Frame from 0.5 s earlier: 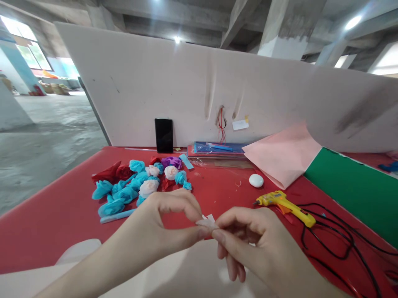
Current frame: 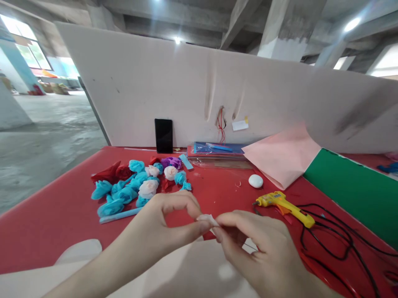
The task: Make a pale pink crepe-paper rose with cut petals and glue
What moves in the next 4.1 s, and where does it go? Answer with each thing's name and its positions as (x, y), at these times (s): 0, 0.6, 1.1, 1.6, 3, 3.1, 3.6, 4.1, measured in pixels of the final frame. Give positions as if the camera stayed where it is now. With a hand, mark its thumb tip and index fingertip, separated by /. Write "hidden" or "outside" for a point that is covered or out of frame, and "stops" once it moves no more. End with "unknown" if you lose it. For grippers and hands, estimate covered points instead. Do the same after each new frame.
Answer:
small pale pink crepe-paper petal: (208, 220) (213, 223) (214, 221) (211, 224) (214, 225) (212, 224) (212, 225) (212, 232)
left hand: (212, 221)/(198, 243) (210, 213)/(190, 237) (207, 215)/(212, 234) (208, 224)/(215, 240) (210, 224)/(206, 244) (210, 223)/(205, 243) (211, 220)/(202, 240) (210, 222)/(198, 245)
right hand: (216, 229)/(215, 236) (219, 225)/(217, 232) (219, 229)/(217, 248) (219, 233)/(213, 247) (223, 234)/(219, 242) (224, 235)/(220, 244) (222, 239)/(217, 246) (222, 239)/(220, 252)

